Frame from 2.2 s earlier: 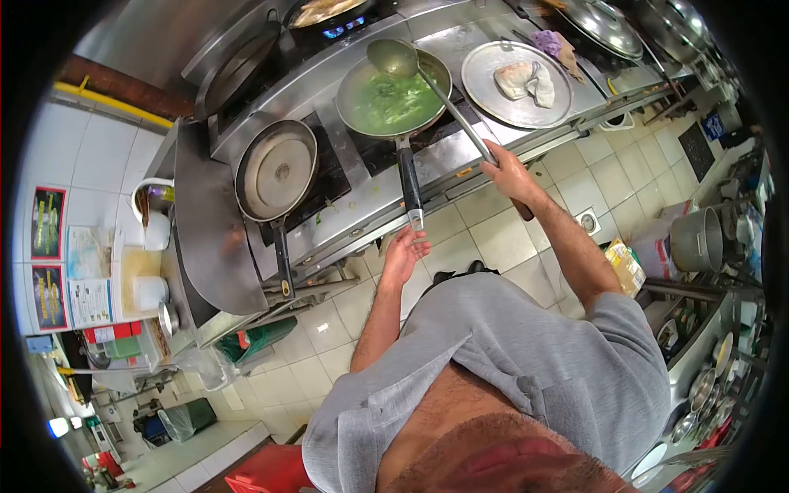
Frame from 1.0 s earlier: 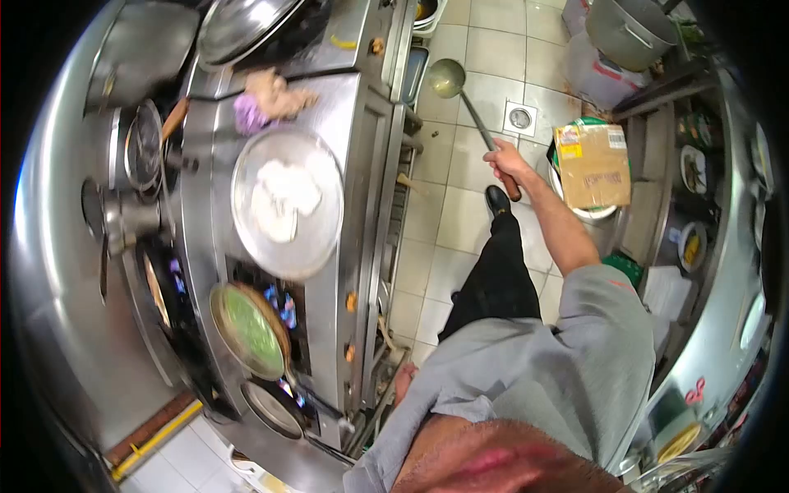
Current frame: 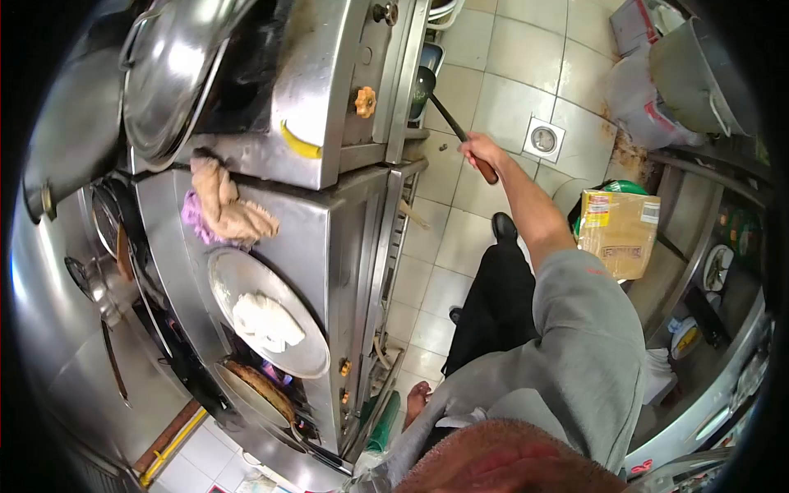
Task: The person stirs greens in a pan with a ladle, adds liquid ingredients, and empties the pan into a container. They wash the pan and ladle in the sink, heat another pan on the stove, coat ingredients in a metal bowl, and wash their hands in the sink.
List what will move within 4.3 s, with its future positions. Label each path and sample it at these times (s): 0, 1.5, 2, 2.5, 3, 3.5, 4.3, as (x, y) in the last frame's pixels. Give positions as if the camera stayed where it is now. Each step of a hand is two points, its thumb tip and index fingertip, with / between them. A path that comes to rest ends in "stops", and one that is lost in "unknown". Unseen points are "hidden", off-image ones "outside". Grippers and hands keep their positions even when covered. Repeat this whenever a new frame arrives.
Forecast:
long steel ladle with wooden handle: (446, 115) (274, 450) (283, 458) (294, 460) (279, 455) stops
left hand: (421, 381)/(426, 381) (451, 438)/(455, 433) (453, 437)/(457, 430) (452, 449)/(455, 443) (449, 440)/(453, 433) (395, 466)/(396, 459) (326, 485)/(331, 478)
right hand: (460, 147)/(461, 143) (313, 462)/(288, 447) (317, 468)/(294, 452) (318, 467)/(307, 453) (315, 467)/(290, 454) (314, 473)/(304, 455) (323, 468)/(305, 459)

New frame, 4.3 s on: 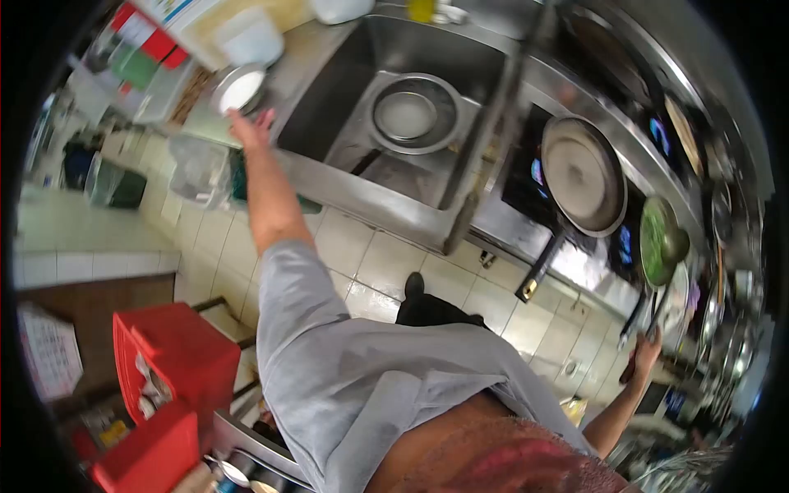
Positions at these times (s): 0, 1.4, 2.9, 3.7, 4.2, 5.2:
long steel ladle with wooden handle: (663, 293) (668, 297) (667, 305) (666, 312) (661, 309) (653, 290)
small metal bowl of white liquid: (240, 91) (666, 107) (697, 230) (706, 234) (704, 185) (266, 100)
left hand: (234, 104)/(236, 114) (607, 86)/(589, 55) (684, 225)/(697, 195) (692, 227)/(708, 206) (687, 183)/(679, 161) (263, 109)/(246, 123)
right hand: (642, 332)/(655, 319) (663, 328)/(662, 313) (649, 333)/(655, 321) (649, 334)/(655, 323) (646, 334)/(652, 323) (648, 305)/(647, 297)

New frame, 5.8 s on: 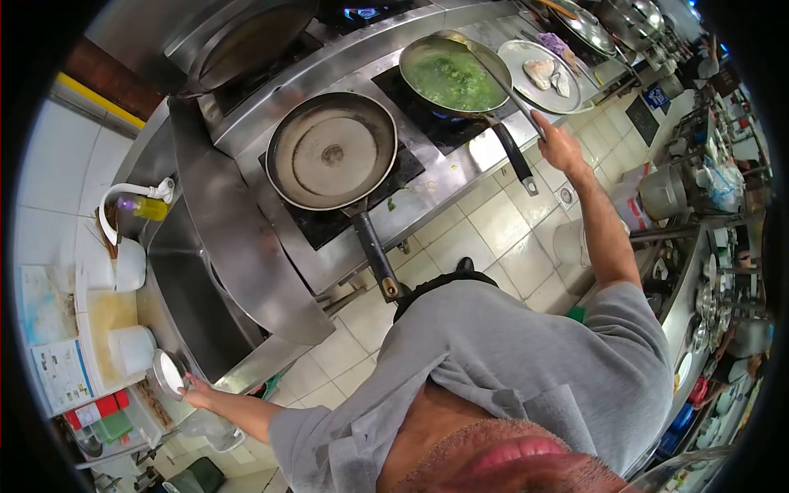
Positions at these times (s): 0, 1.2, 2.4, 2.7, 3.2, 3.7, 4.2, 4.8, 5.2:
long steel ladle with wooden handle: (505, 89) (545, 107) (700, 367) (706, 378) (693, 392) (694, 395) (695, 392) (693, 421) (687, 429)
steel pan with black, silver-tipped handle: (455, 75) (470, 85) (702, 312) (712, 354) (701, 375) (702, 370) (702, 379) (702, 397) (703, 400)
small metal bowl of white liquid: (170, 373) (227, 378) hidden hidden hidden hidden hidden hidden hidden
left hand: (176, 384)/(181, 382) (521, 171)/(516, 168) (687, 338)/(686, 338) (701, 350)/(701, 350) (700, 367)/(698, 370) (699, 377)/(697, 376) (699, 369)/(698, 369) (692, 383)/(692, 381) (693, 384)/(693, 381)
right hand: (545, 142)/(536, 110) (572, 164)/(566, 137) (678, 388)/(691, 380) (693, 387)/(695, 385) (670, 435)/(670, 436) (658, 441)/(657, 439) (694, 406)/(685, 401) (673, 435)/(680, 435) (669, 445)/(677, 442)

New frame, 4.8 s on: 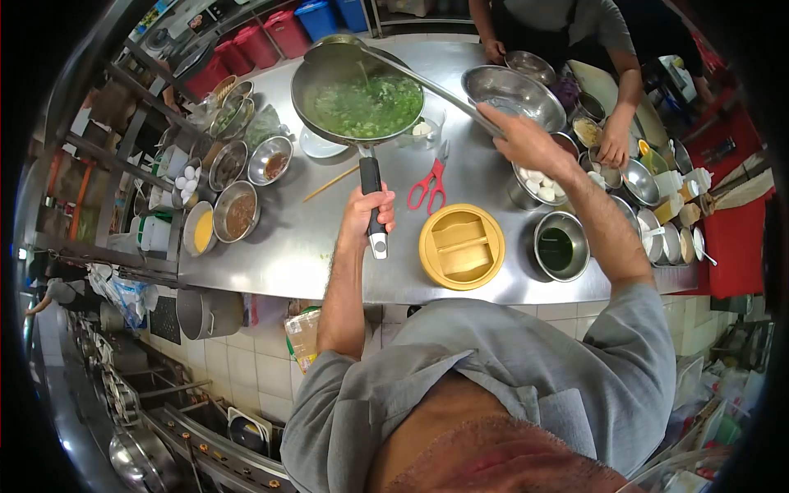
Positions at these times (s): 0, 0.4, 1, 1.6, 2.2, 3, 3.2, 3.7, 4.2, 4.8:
long steel ladle with wooden handle: (425, 84) (441, 76) (444, 83) (453, 103) (471, 91) (474, 107) (484, 115) (483, 105) (497, 129) (483, 115)
steel pan with black, silver-tipped handle: (357, 95) (360, 87) (353, 77) (354, 73) (364, 63) (375, 55) (378, 58) (372, 64) (393, 52) (366, 67)
left hand: (389, 191)/(382, 189) (387, 185)/(379, 182) (382, 182)/(372, 178) (383, 179)/(373, 177) (388, 183)/(378, 178) (389, 184)/(380, 180) (389, 184)/(380, 178) (390, 184)/(381, 176) (387, 176)/(381, 172) (396, 181)/(388, 178)
right hand: (502, 137)/(481, 105) (507, 111)/(482, 84) (513, 121)/(486, 94) (554, 129)/(516, 109) (552, 127)/(520, 100) (537, 164)/(521, 130) (563, 161)/(539, 133) (573, 136)/(539, 112) (574, 178)/(546, 147) (538, 209)/(534, 164)

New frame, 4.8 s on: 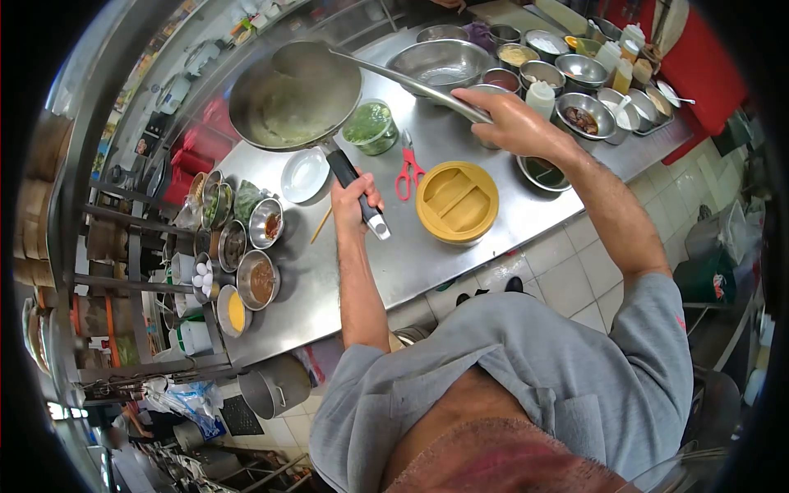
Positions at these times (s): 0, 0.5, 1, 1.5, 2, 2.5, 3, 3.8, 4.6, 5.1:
long steel ladle with wooden handle: (401, 80) (702, 211) hidden hidden hidden hidden (744, 382) (726, 395) (725, 388) (731, 383)
steel pan with black, silver-tipped handle: (296, 97) (616, 43) (761, 253) hidden (731, 382) (728, 387) (726, 395) stops
left hand: (367, 172)/(360, 174) (637, 223)/(626, 208) (731, 298)/(730, 290) (752, 324)/(752, 322) (734, 360)/(734, 357) (738, 356)/(736, 357) (735, 381)/(734, 396) unknown
right hand: (489, 125)/(464, 93) (709, 304)/(708, 262) (753, 347)/(753, 335) unknown

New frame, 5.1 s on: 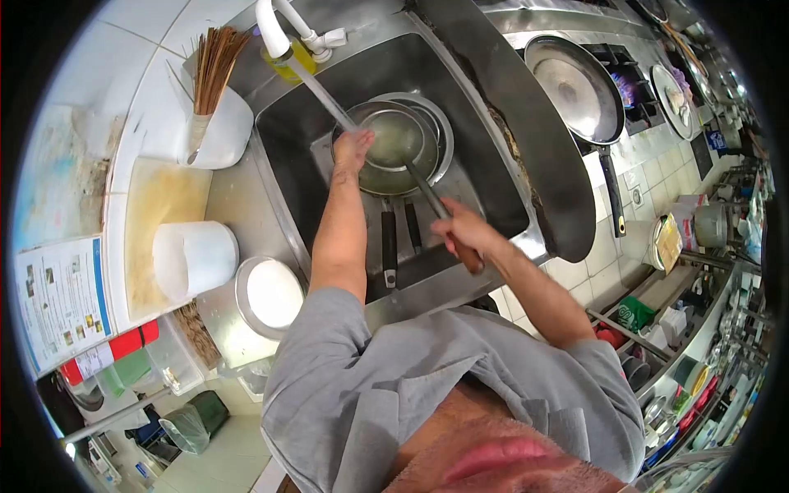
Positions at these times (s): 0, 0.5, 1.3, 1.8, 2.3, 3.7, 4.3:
yellow pan with black interior and wooden handle: hidden hidden hidden hidden hidden (682, 289) (595, 183)
left hand: (356, 120)/(359, 119) (369, 161)/(346, 153) (358, 136)/(362, 134) (342, 106)/(347, 102) (341, 106)/(347, 103) (674, 296)/(675, 290) (577, 221)/(570, 211)
right hand: (436, 225)/(435, 201) (434, 218)/(431, 198) (434, 208)/(436, 186) (425, 212)/(423, 198) (423, 229)/(425, 199) (637, 312)/(634, 305) (592, 341)/(589, 340)

